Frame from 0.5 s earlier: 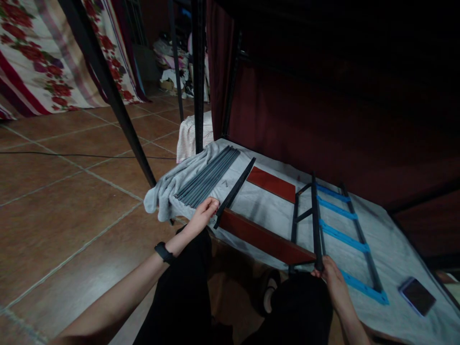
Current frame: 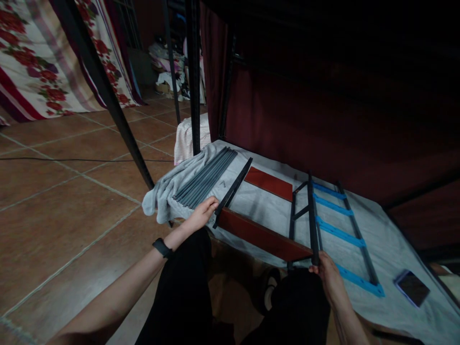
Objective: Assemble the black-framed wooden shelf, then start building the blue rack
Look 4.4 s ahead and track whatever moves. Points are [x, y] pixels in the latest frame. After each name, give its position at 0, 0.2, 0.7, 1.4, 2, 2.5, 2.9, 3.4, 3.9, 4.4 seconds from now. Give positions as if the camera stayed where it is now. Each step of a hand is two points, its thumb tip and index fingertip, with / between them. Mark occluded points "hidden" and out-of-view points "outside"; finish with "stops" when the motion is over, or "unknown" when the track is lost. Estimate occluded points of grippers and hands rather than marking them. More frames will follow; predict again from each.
left hand: [219, 205]/[217, 210] [219, 201]/[215, 210] [219, 203]/[217, 208] [222, 205]/[217, 207] [223, 205]/[217, 208] [222, 206]/[217, 208] [213, 223]/[209, 220] [219, 229]/[213, 223] [216, 221]/[212, 223] [215, 224]/[213, 223]
right hand: [319, 254]/[316, 262] [320, 254]/[315, 258] [318, 254]/[317, 260] [318, 252]/[315, 260] [319, 252]/[318, 261] [319, 250]/[317, 259] [304, 269]/[306, 268] [289, 262]/[291, 262] [285, 259]/[290, 258] [288, 260]/[291, 254]

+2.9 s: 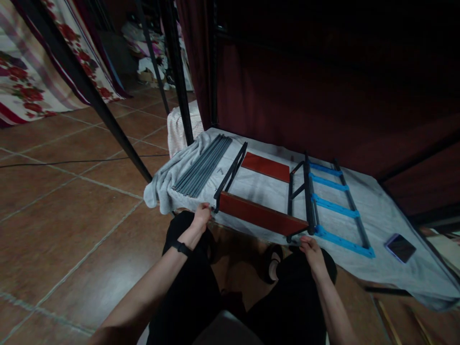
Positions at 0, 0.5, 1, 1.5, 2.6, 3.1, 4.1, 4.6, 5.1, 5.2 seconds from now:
right hand: [301, 241]/[303, 240] [286, 236]/[288, 237] [283, 234]/[288, 233] [286, 235]/[289, 230] [288, 239]/[291, 234] [288, 240]/[291, 235] [289, 240]/[290, 237] [291, 242]/[293, 236] stops

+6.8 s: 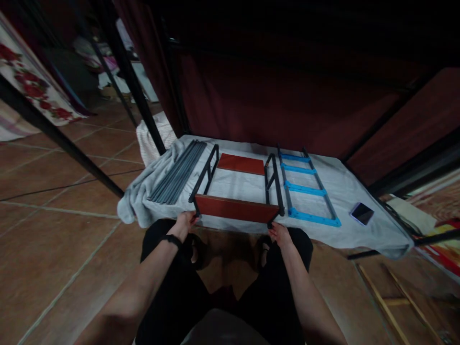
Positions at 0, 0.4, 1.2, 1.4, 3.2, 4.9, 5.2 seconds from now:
black-framed wooden shelf: [236, 208] [242, 210] [240, 210] [239, 211] [204, 186] hidden hidden
right hand: [271, 223]/[274, 224] [272, 225]/[273, 226] [271, 225]/[271, 226] [273, 226]/[275, 226] [241, 158]/[244, 159] stops

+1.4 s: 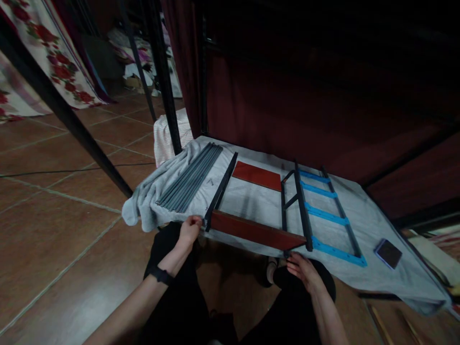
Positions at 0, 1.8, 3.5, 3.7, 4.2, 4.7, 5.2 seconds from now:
black-framed wooden shelf: [255, 231] [216, 193] hidden hidden hidden hidden [216, 196]
left hand: [203, 221]/[200, 221] [229, 179]/[230, 172] unknown
right hand: [291, 254]/[292, 254] [258, 168]/[261, 170] [264, 168]/[264, 169] stops

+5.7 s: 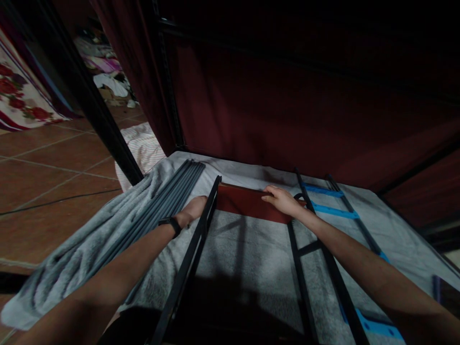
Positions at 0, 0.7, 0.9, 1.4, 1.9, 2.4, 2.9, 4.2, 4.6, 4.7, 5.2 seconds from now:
small metal screw: hidden hidden hidden hidden hidden hidden hidden [186, 215] [193, 187] [199, 185] [206, 185]
left hand: [210, 208]/[211, 210] [211, 207]/[212, 210] [211, 208]/[212, 209] [209, 208]/[211, 209] [211, 207]/[212, 209] [210, 207]/[211, 209] [210, 207]/[212, 209] [187, 219]/[189, 220] [192, 192]/[194, 189] [197, 184]/[196, 181] [203, 183]/[201, 181]

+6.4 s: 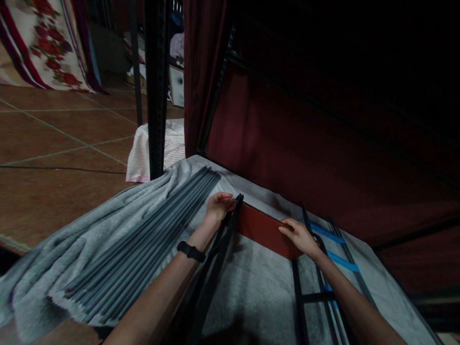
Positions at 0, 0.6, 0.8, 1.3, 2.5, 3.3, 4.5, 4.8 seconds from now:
left hand: [236, 199]/[231, 198] [237, 202]/[232, 198] [236, 201]/[232, 198] [244, 203]/[238, 201] [244, 201]/[240, 201] [243, 200]/[238, 201] [227, 224]/[227, 224] [227, 224]/[227, 225]
right hand: [280, 229]/[279, 227] [281, 229]/[279, 228] [281, 229]/[279, 229] [282, 229]/[278, 226] [281, 229]/[279, 228] [281, 229]/[280, 228] [274, 224]/[269, 222] [274, 224]/[270, 222]

